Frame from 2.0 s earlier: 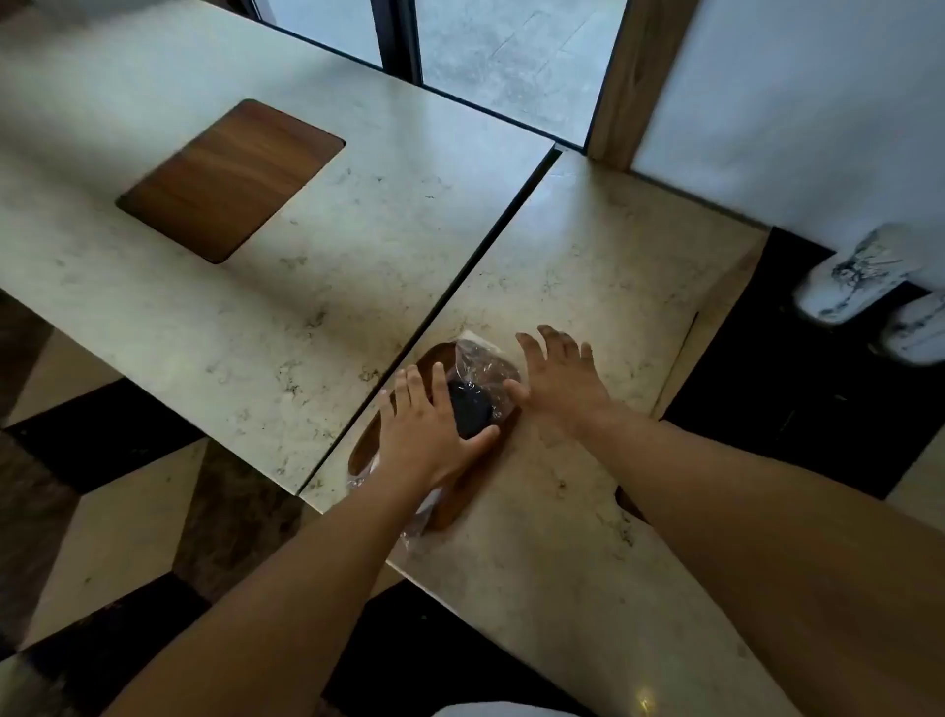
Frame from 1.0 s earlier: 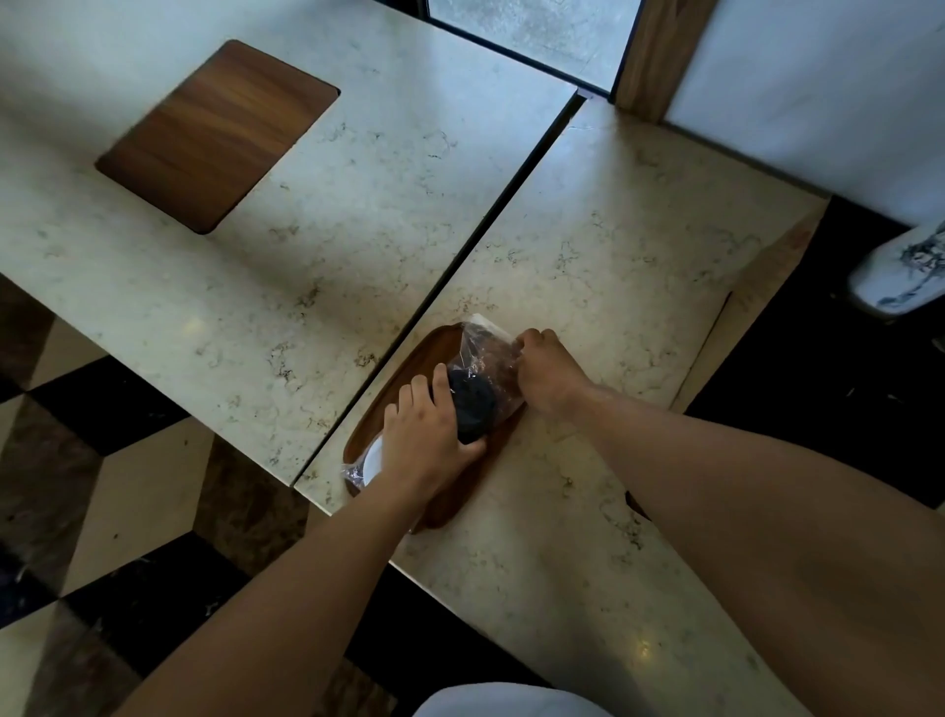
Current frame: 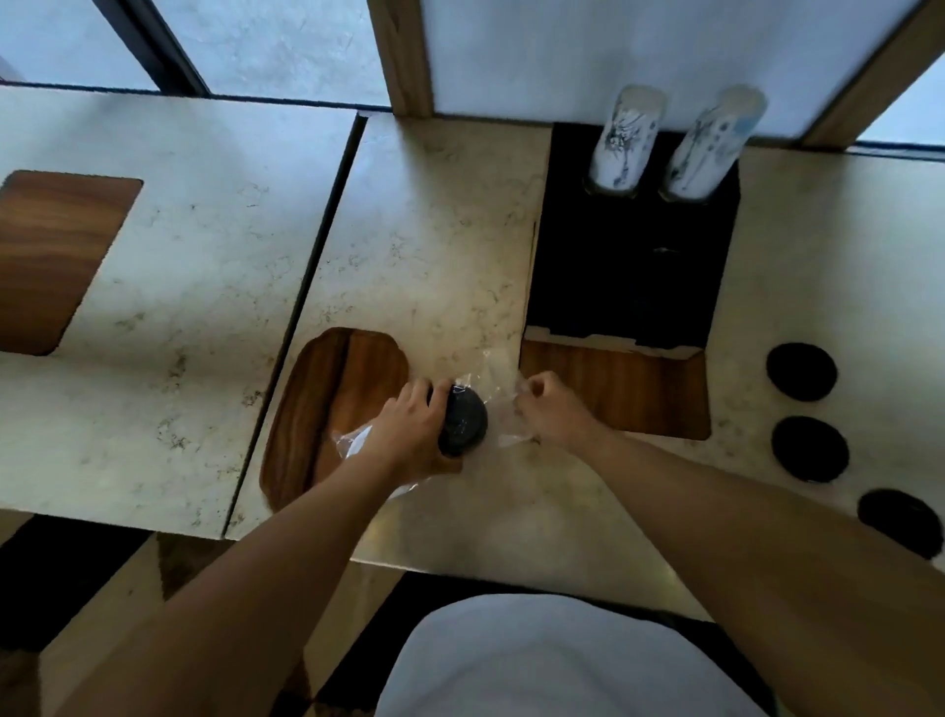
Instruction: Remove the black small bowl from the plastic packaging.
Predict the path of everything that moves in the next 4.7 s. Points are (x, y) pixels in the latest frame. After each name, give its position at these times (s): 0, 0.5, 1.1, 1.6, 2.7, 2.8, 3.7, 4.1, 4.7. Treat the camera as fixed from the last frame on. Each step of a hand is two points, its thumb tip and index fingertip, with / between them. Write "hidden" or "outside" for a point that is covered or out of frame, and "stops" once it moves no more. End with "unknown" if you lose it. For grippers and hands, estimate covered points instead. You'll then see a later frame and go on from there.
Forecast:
clear plastic bag: (446, 421) (505, 458) (513, 460) (500, 461) (528, 465) (528, 466) (515, 462) (501, 463) (499, 466)
small black bowl-like lid: (459, 418) (520, 460) (537, 461) (546, 470) (547, 470) (547, 471) (528, 467) (520, 466) (518, 465)
white lidded container: (369, 445) (427, 460) (434, 467) (436, 470) (436, 470) (436, 470) (426, 468) (414, 466) (412, 466)
left hand: (463, 465)/(448, 378) (512, 508)/(520, 421) (567, 489)/(539, 403) (574, 485)/(541, 414) (577, 484)/(544, 415) (578, 485)/(544, 414) (545, 508)/(510, 414) (508, 510)/(482, 428) (503, 500)/(485, 439)
right hand: (513, 389)/(523, 390) (583, 451)/(585, 447) (576, 438)/(594, 426) (571, 448)/(585, 452) (638, 447)/(642, 463) (639, 444)/(639, 462) (612, 440)/(590, 437) (587, 464)/(570, 453) (547, 468)/(548, 463)

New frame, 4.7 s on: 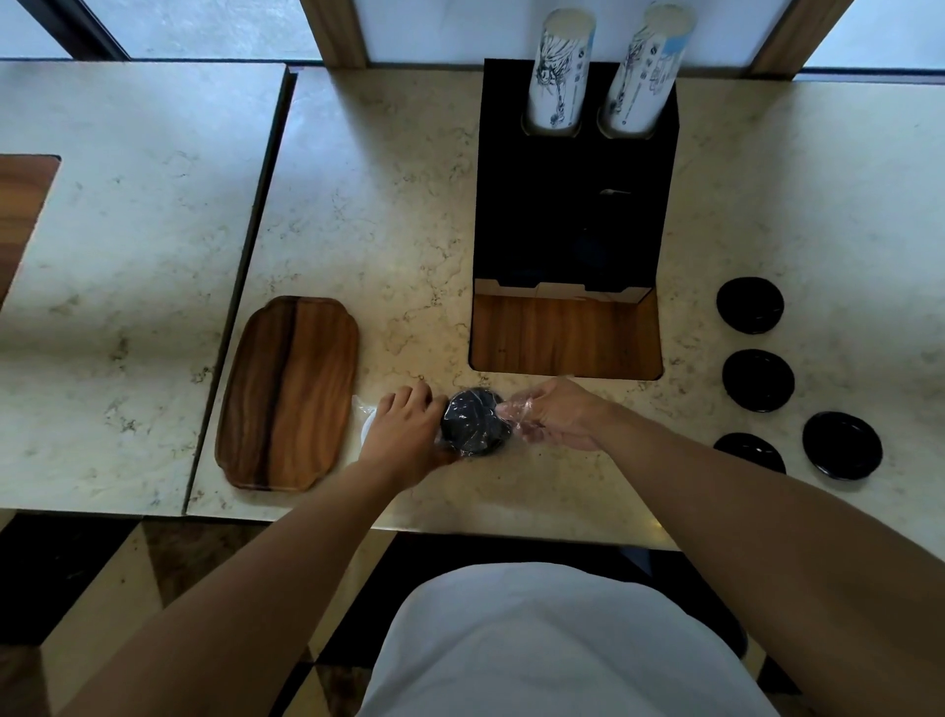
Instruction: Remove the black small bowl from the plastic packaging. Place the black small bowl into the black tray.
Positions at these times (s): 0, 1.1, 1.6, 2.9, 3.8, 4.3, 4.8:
clear plastic bag: (455, 421) (456, 418) (469, 409) (488, 374) stops
small black bowl-like lid: (475, 420) (479, 417) (529, 403) (614, 236) (606, 229) stops
white lidded container: (371, 429) (370, 429) (370, 428) (382, 401) (382, 390) stops
left hand: (462, 454)/(443, 397) (458, 445)/(442, 384) (458, 443)/(440, 384) (465, 415)/(448, 364) stops
right hand: (499, 418)/(502, 413) (490, 412)/(500, 403) (549, 393)/(550, 396) (634, 245)/(640, 255) (625, 222)/(623, 245) (624, 218)/(622, 243) (638, 258)/(628, 253)

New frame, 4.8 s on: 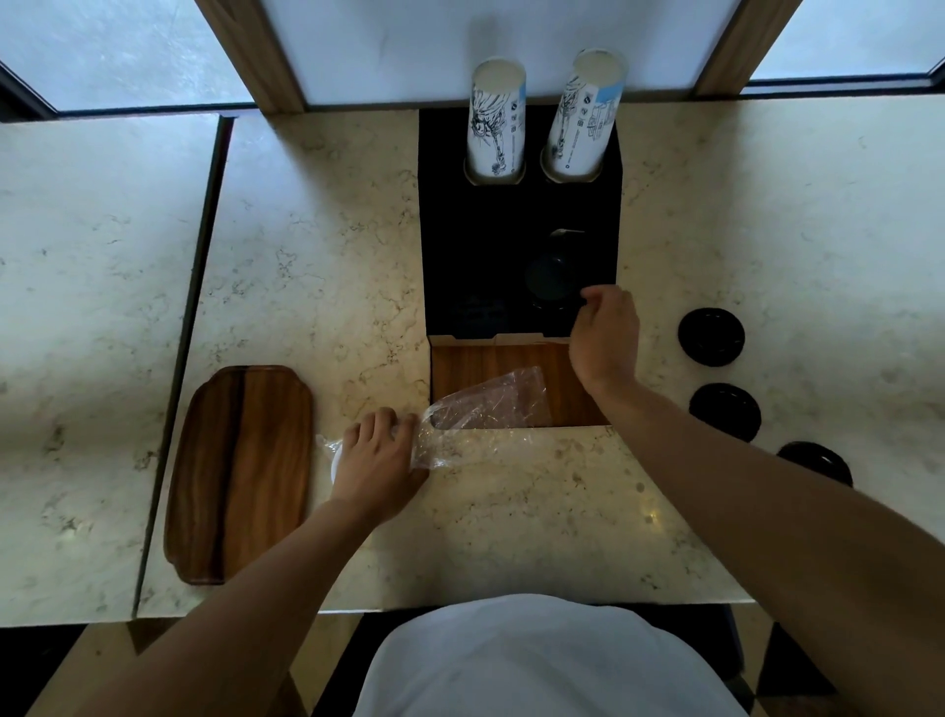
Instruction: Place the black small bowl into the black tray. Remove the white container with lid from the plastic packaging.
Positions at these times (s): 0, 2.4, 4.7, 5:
clear plastic bag: (446, 426) (445, 450) (501, 462) (495, 471)
white lidded container: (340, 464) (391, 481) hidden hidden
left hand: (429, 471)/(409, 418) (392, 524)/(355, 455) (440, 537)/(388, 454) (435, 530)/(397, 458)

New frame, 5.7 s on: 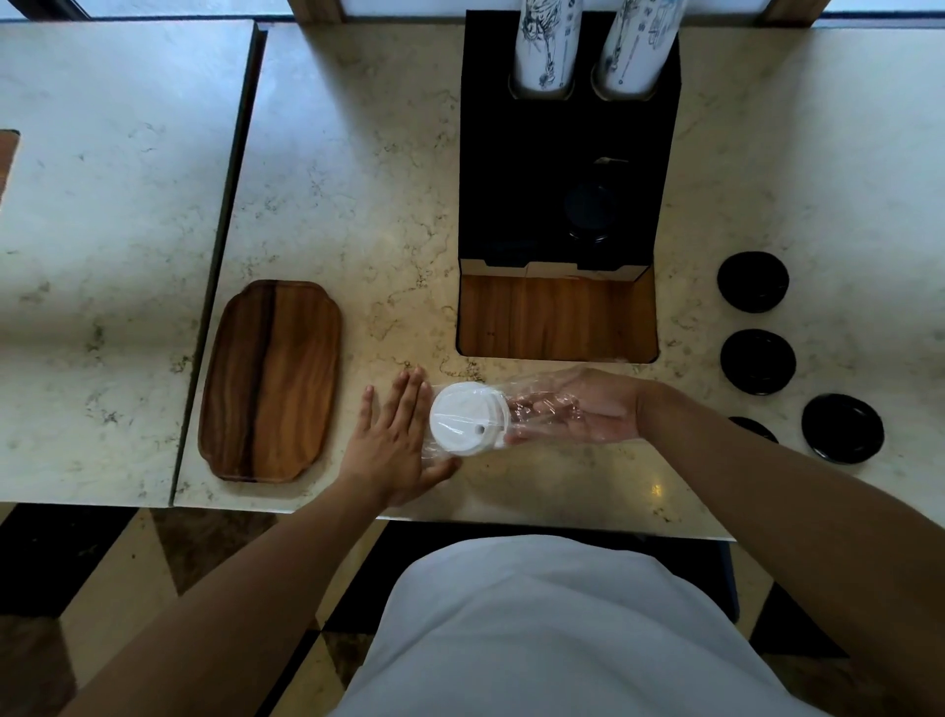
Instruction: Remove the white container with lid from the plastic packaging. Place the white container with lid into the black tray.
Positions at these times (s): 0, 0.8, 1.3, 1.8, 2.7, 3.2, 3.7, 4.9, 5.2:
clear plastic bag: (509, 412) (460, 414) (450, 412) (456, 415) (391, 397) (376, 371) (365, 344) stops
white lidded container: (468, 417) (502, 409) (481, 408) (513, 388) (532, 351) (520, 355) (513, 349) (509, 222) (504, 217)
left hand: (458, 453)/(419, 381) (433, 444)/(391, 385) (428, 445)/(422, 437) (434, 442)/(423, 425) (401, 432)/(368, 391) (386, 397)/(376, 386) (496, 349)/(476, 352) (479, 213)/(481, 212) (479, 211)/(488, 227)
right hand: (536, 408)/(510, 409) (522, 398)/(519, 389) (501, 405)/(512, 393) (532, 379)/(537, 379) (555, 347)/(556, 364) (544, 352)/(544, 364) (537, 344)/(539, 351) (531, 213)/(553, 204) (516, 218)/(543, 206)

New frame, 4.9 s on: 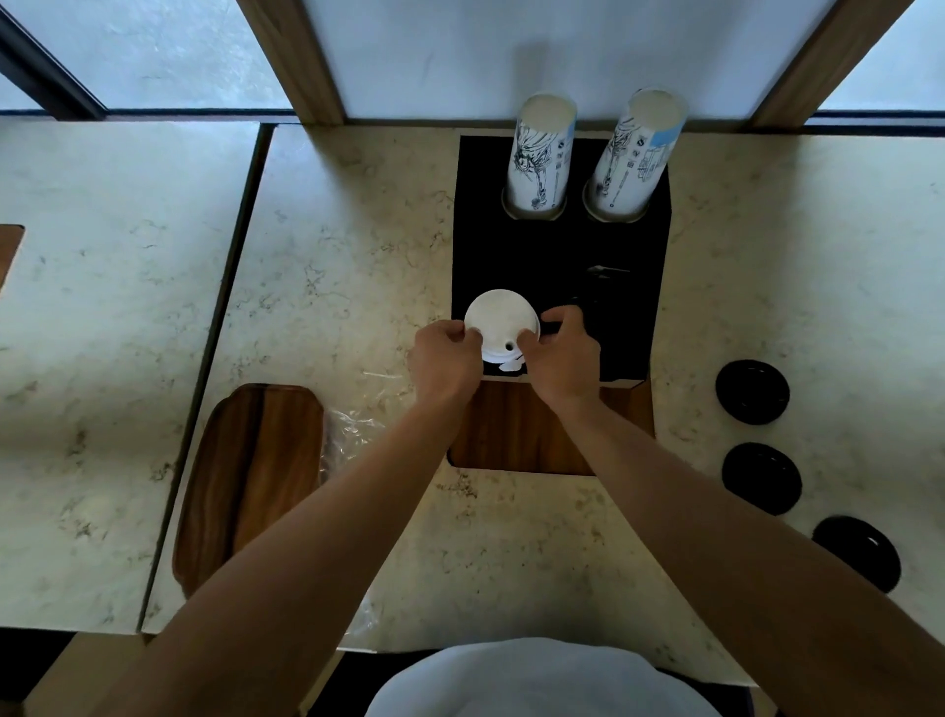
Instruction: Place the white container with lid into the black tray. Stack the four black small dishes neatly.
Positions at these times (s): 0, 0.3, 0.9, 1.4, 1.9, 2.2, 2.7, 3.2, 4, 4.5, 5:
small black dish: (759, 586) (759, 586) (759, 586) (759, 586) (759, 586) (759, 586) (759, 586) (759, 586) (776, 583) (787, 570) (757, 542)
left hand: (471, 330)/(473, 328) (470, 327)/(480, 345) (460, 277)/(496, 307) (455, 277)/(490, 305) (453, 307)/(474, 314) (474, 373)/(465, 349) (550, 437)/(530, 392) (698, 509)/(682, 462) (734, 543)/(719, 507) (754, 535)/(763, 545) (724, 518)/(732, 520)
right hand: (523, 331)/(546, 319) (508, 335)/(536, 319) (500, 348)/(520, 332) (508, 352)/(511, 344) (515, 344)/(528, 321) (522, 386)/(548, 346) (589, 455)/(619, 422) (739, 569)/(777, 536) (744, 593)/(797, 551) (762, 588)/(827, 535) (826, 574)/(889, 547)

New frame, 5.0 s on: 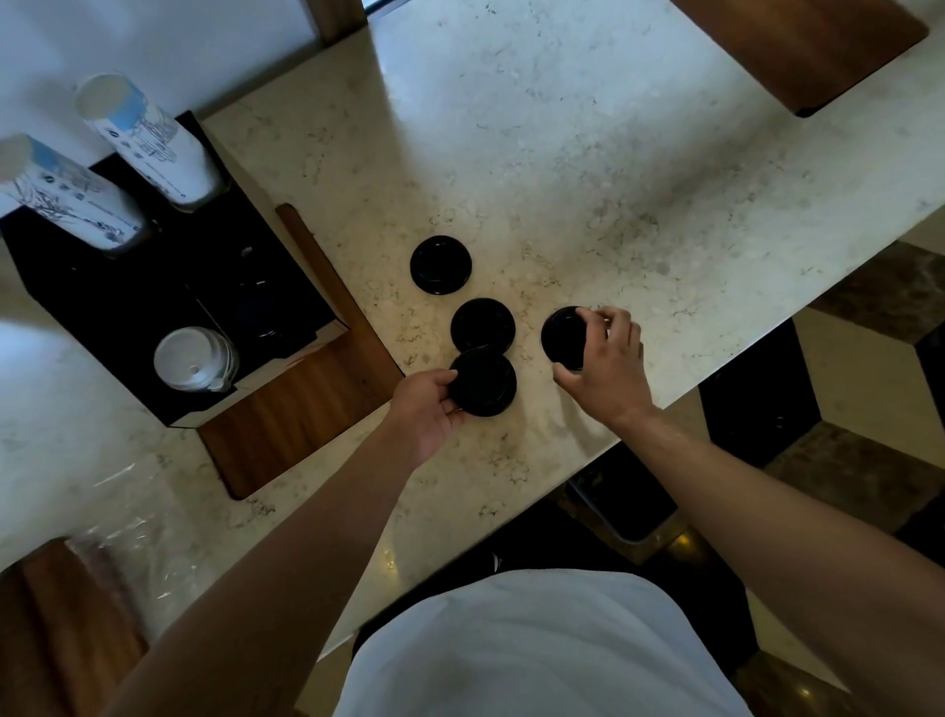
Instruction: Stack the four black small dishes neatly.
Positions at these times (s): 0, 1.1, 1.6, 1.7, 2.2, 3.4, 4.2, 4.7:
small black dish: (481, 383) (444, 401) (450, 405) (447, 407) (432, 417) (396, 379) (396, 390) (382, 387)
small black dish: (571, 337) (485, 372) (457, 398) (456, 399) (437, 410) (401, 376) (402, 382) (390, 378)
small black dish: (483, 325) (483, 325) (483, 325) (483, 325) (483, 325) (476, 329) (414, 380) (403, 377)
left hand: (456, 381)/(466, 378) (437, 364)/(450, 370) (430, 366)/(451, 378) (440, 376)/(456, 382) (422, 384)/(435, 385) (381, 378)/(385, 372) (376, 392)/(393, 385) (372, 397)/(382, 392)
right hand: (557, 366)/(583, 315) (472, 401)/(510, 328) (442, 428)/(476, 358) (439, 432)/(470, 363) (458, 388)/(455, 390) (469, 361)/(487, 295) (387, 400)/(432, 350) (377, 383)/(427, 353)

